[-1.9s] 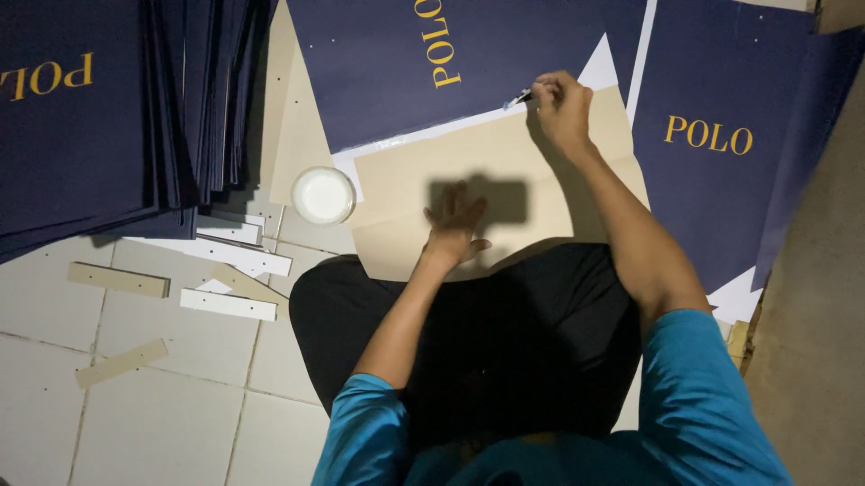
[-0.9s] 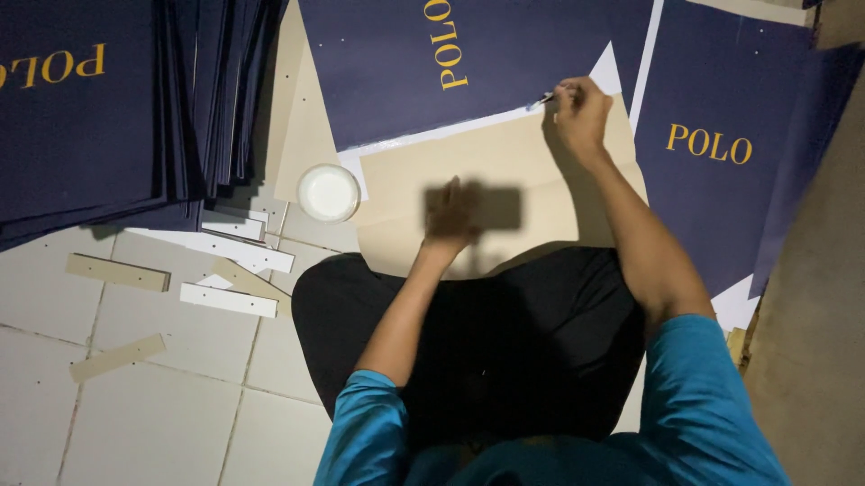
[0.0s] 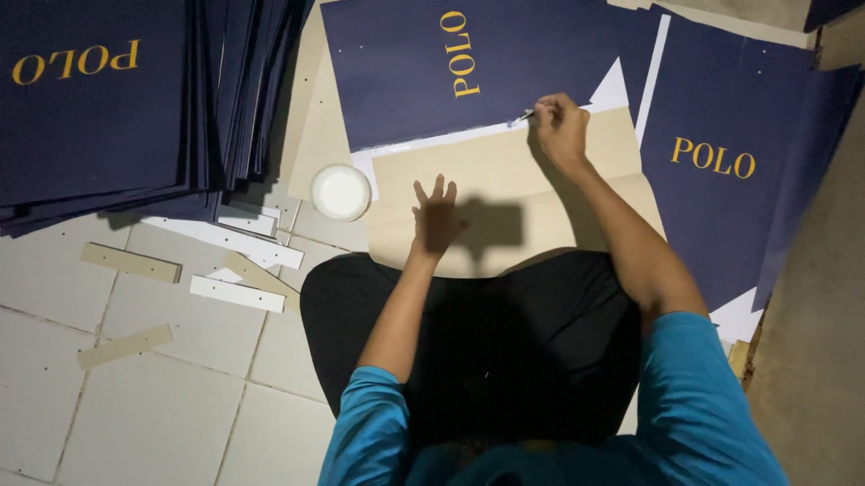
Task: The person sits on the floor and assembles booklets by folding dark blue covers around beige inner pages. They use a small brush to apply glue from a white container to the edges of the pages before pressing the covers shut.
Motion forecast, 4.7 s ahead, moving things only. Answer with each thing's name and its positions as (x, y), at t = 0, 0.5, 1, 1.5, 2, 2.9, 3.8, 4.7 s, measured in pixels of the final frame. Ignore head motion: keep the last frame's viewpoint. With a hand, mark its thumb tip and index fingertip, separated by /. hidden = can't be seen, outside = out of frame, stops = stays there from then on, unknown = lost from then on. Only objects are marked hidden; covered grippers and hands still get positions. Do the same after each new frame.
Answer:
small glue brush: (532, 113) (533, 99) (350, 178) (360, 170) (523, 95) (591, 104) (618, 97) (606, 98)
left hand: (465, 226)/(450, 184) (457, 227)/(448, 186) (438, 207)/(426, 179) (461, 212)/(442, 171) (470, 218)/(466, 181) (458, 208)/(457, 180) stops
right hand: (540, 102)/(541, 102) (547, 89)/(549, 86) (348, 176)/(341, 172) (369, 155)/(366, 151) (544, 83)/(544, 82) (612, 95)/(608, 91) (632, 94)/(625, 88) (625, 90)/(620, 87)

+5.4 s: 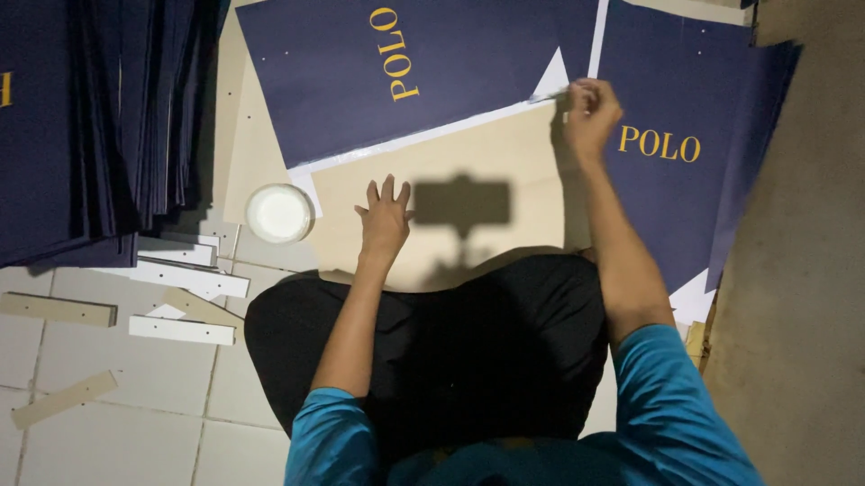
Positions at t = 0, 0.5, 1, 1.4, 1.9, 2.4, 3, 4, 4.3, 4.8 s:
small glue brush: (557, 93) (572, 92) (566, 90) (586, 84) (569, 87) (571, 84) (586, 82) (564, 87) (569, 90) (425, 127)
left hand: (409, 213)/(406, 185) (410, 213)/(406, 185) (411, 214)/(405, 187) (409, 213)/(404, 187) (409, 211)/(404, 185) (408, 211)/(403, 185) (408, 212)/(403, 186) (408, 213)/(404, 186) (403, 218)/(401, 187) (429, 249)/(434, 214)
right hand: (576, 88)/(573, 85) (593, 89)/(587, 83) (584, 86)/(584, 84) (608, 83)/(613, 79) (585, 88)/(587, 82) (587, 82)/(590, 77) (607, 76)/(614, 72) (589, 79)/(587, 77) (598, 83)/(595, 79) (498, 87)/(498, 86)

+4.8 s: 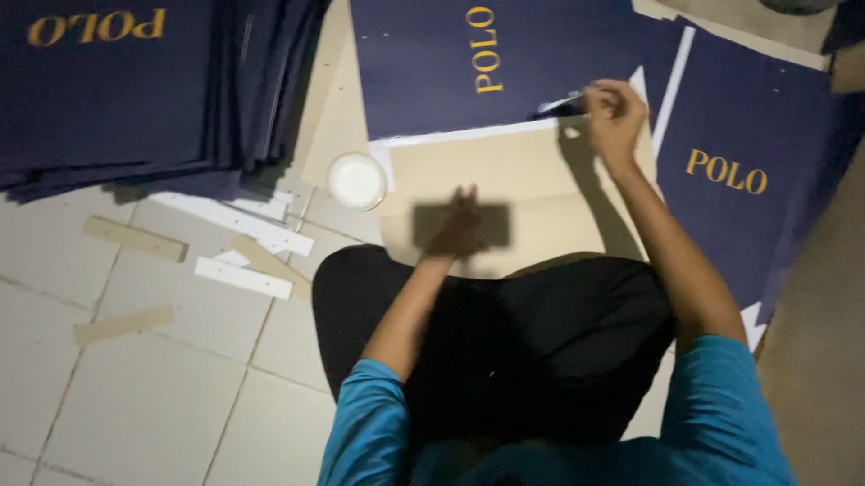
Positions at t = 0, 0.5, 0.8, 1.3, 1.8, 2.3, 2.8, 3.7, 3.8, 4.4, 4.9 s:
small glue brush: (568, 99) (277, 223) (276, 235) (276, 235) (276, 235) (276, 235) (299, 228) (341, 240) stops
navy POLO sheet with beige inside: (510, 130) (515, 126) (511, 129) (506, 134) (505, 139) (489, 139) (482, 135) (485, 135) (487, 129) stops
round white glue container: (357, 181) (357, 181) (357, 181) (357, 181) (357, 181) (357, 181) (335, 215) (328, 230) stops
left hand: (481, 243)/(490, 211) (488, 270)/(481, 250) (489, 267)/(483, 257) (477, 268)/(472, 261) (481, 280)/(478, 265) (478, 282)/(474, 267) (416, 229)/(394, 180) (425, 200)/(405, 167) (452, 205)/(436, 172) (434, 207)/(445, 185) (442, 211)/(446, 184)
right hand: (589, 92)/(589, 91) (360, 176)/(366, 154) (466, 163)/(472, 155) (516, 172)/(507, 138) (487, 178)/(480, 142) (468, 182)/(446, 152) (460, 171)/(438, 157) (510, 123)/(498, 128) (506, 125)/(497, 129) (507, 122)/(498, 122) (498, 124)/(491, 131)

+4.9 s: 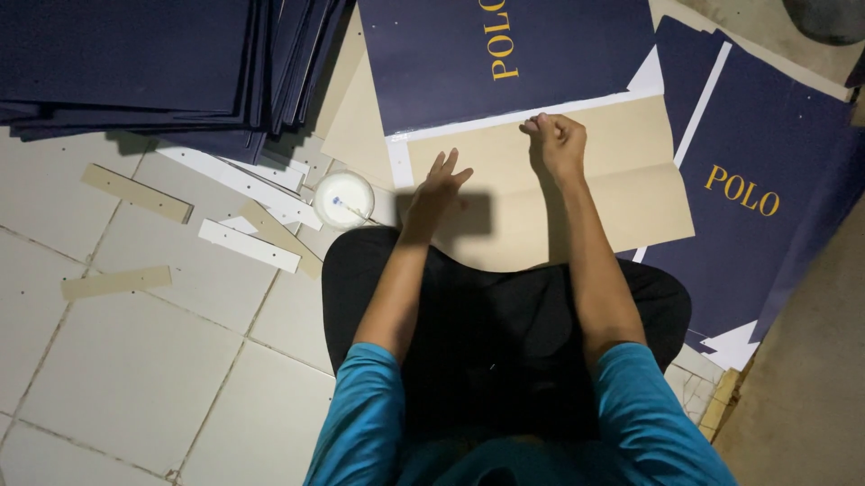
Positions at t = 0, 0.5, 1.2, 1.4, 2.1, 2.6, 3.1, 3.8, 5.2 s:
navy POLO sheet with beige inside: (524, 115) (526, 116) (530, 114) (535, 115) (535, 114) (529, 115) (520, 123) (519, 140) (508, 102)
left hand: (461, 197)/(469, 170) (461, 190)/(473, 168) (468, 204)/(478, 173) (468, 210)/(479, 176) (474, 211)/(481, 176) (478, 212)/(480, 178) (473, 214)/(463, 184) (471, 291)/(486, 249) (448, 203)/(442, 189)
right hand: (535, 113)/(526, 119) (506, 149)/(512, 138) (561, 111)/(555, 106) (557, 112)/(552, 109) (504, 120)/(500, 121) (466, 128)/(457, 137) (445, 141)/(432, 138) (574, 121)/(581, 113) (585, 177)/(585, 172)

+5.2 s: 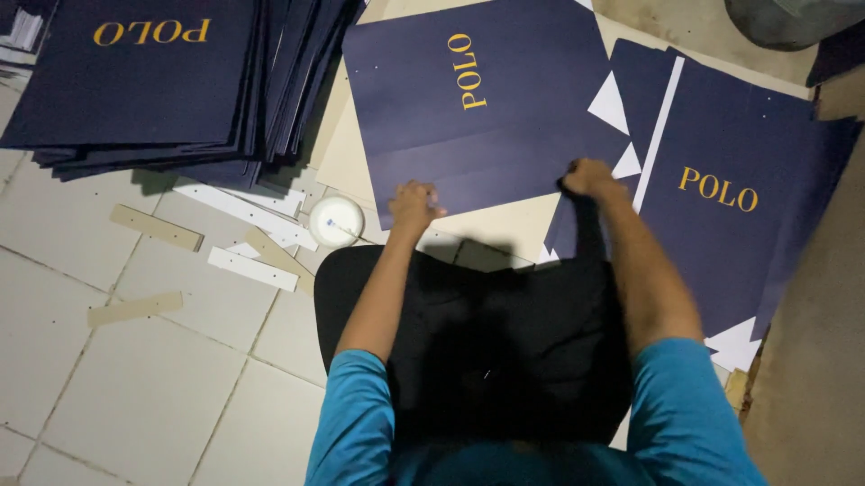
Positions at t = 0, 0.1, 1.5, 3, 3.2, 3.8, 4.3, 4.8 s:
navy POLO sheet with beige inside: (487, 116) (486, 115) (534, 139) (522, 117) (526, 119) (516, 141) (519, 128) (520, 133)
left hand: (438, 211)/(432, 198) (427, 214)/(422, 199) (524, 243)/(530, 205) (501, 205)/(500, 187) (527, 234)/(529, 208) (506, 244)/(514, 214) (496, 215)/(483, 165) (401, 223)/(399, 160)
right hand: (567, 180)/(569, 177) (588, 175)/(589, 171) (596, 78)/(631, 61) (405, 54)/(399, 33) (449, 56)/(449, 41) (552, 109)/(555, 108) (508, 148)/(518, 123) (494, 167)/(497, 135)

